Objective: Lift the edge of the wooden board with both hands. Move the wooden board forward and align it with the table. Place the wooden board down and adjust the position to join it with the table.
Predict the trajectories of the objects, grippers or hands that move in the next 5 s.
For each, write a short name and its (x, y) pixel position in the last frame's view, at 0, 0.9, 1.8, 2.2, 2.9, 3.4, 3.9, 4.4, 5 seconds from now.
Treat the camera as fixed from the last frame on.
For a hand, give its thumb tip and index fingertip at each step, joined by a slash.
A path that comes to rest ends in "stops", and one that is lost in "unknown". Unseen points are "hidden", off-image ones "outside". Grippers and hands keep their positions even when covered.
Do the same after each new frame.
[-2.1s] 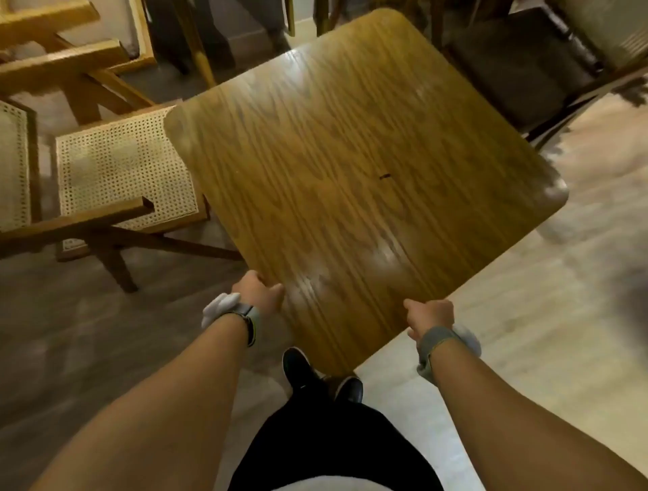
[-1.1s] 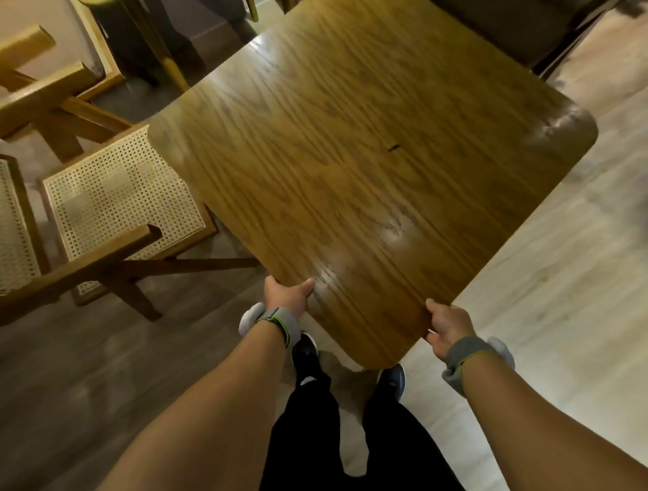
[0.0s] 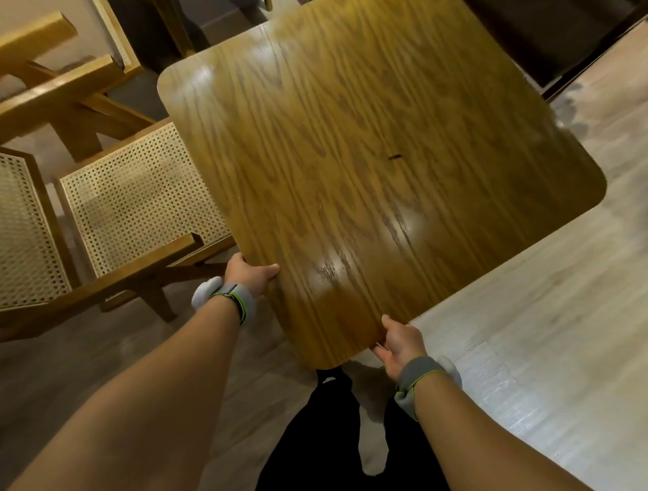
square dark wood-grain table (wooden board) with a small black mark: (374, 151) (376, 150) (377, 142) (379, 142) (374, 103) (369, 88) stops
left hand: (280, 263)/(260, 257) (275, 240)/(251, 237) (276, 201)/(227, 213) (280, 193)/(237, 215) (274, 158)/(238, 178) (270, 144)/(236, 159) (267, 154)/(224, 160) (340, 168)/(314, 162) (428, 211)/(416, 214)
right hand: (383, 317)/(388, 323) (471, 224)/(482, 230) (481, 94)/(508, 69) (481, 92)/(500, 82) (475, 53)/(492, 47) (468, 39)/(483, 29) (468, 42)/(488, 24) (458, 86)/(452, 72) (486, 151)/(481, 147)

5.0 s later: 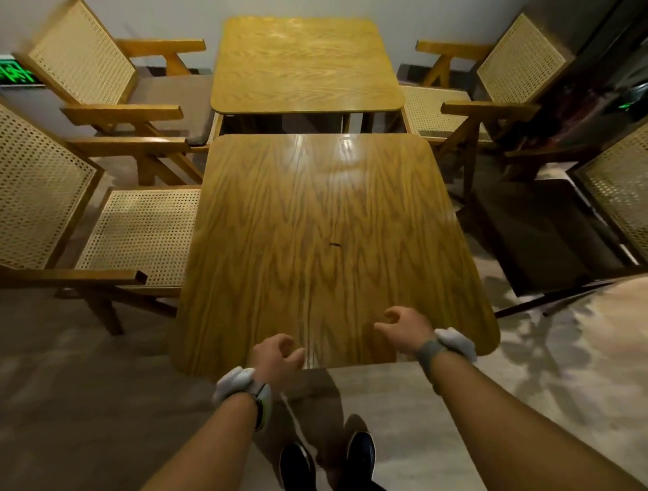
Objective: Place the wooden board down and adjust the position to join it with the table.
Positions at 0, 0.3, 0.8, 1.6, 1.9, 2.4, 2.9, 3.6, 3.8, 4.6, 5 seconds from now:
square dark wood-grain table (wooden board) with a small black mark: (330, 234) (330, 234) (329, 235) (328, 233) (328, 233) (327, 236) (327, 236) (325, 234) (327, 233) (321, 215) (316, 207)
left hand: (301, 349)/(297, 347) (290, 361)/(290, 371) (281, 361)/(269, 370) (277, 355)/(263, 364) (276, 356)/(268, 364) (250, 332)/(246, 342) (239, 237)/(228, 241) (231, 226)/(205, 229) (231, 224)/(208, 229) (225, 206)/(205, 215) (221, 200)/(203, 207)
right hand: (376, 324)/(383, 319) (377, 358)/(373, 368) (376, 353)/(378, 359) (370, 350)/(375, 356) (370, 350)/(372, 357) (382, 326)/(386, 333) (406, 230)/(414, 235) (421, 215)/(448, 227) (421, 213)/(445, 224) (410, 190)/(431, 207) (405, 185)/(424, 201)

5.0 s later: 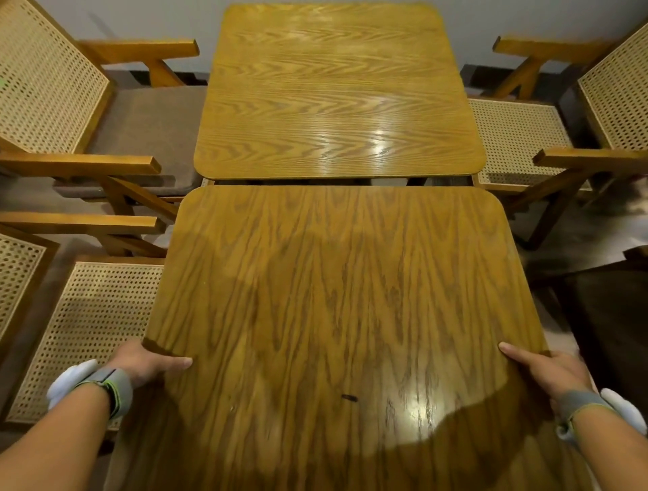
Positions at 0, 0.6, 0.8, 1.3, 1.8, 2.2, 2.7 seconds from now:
square dark wood-grain table (wooden board) with a small black mark: (345, 368) (347, 355) stops
left hand: (196, 363)/(173, 357) (203, 353)/(177, 345) (207, 352)/(174, 345) (208, 348)/(174, 335) (257, 386)/(235, 361) (315, 488)/(296, 446) outside
right hand: (495, 344)/(521, 358) (492, 329)/(517, 341) (495, 328)/(520, 339) (498, 328)/(527, 334) (472, 354)/(483, 345) (491, 449)/(500, 424) outside

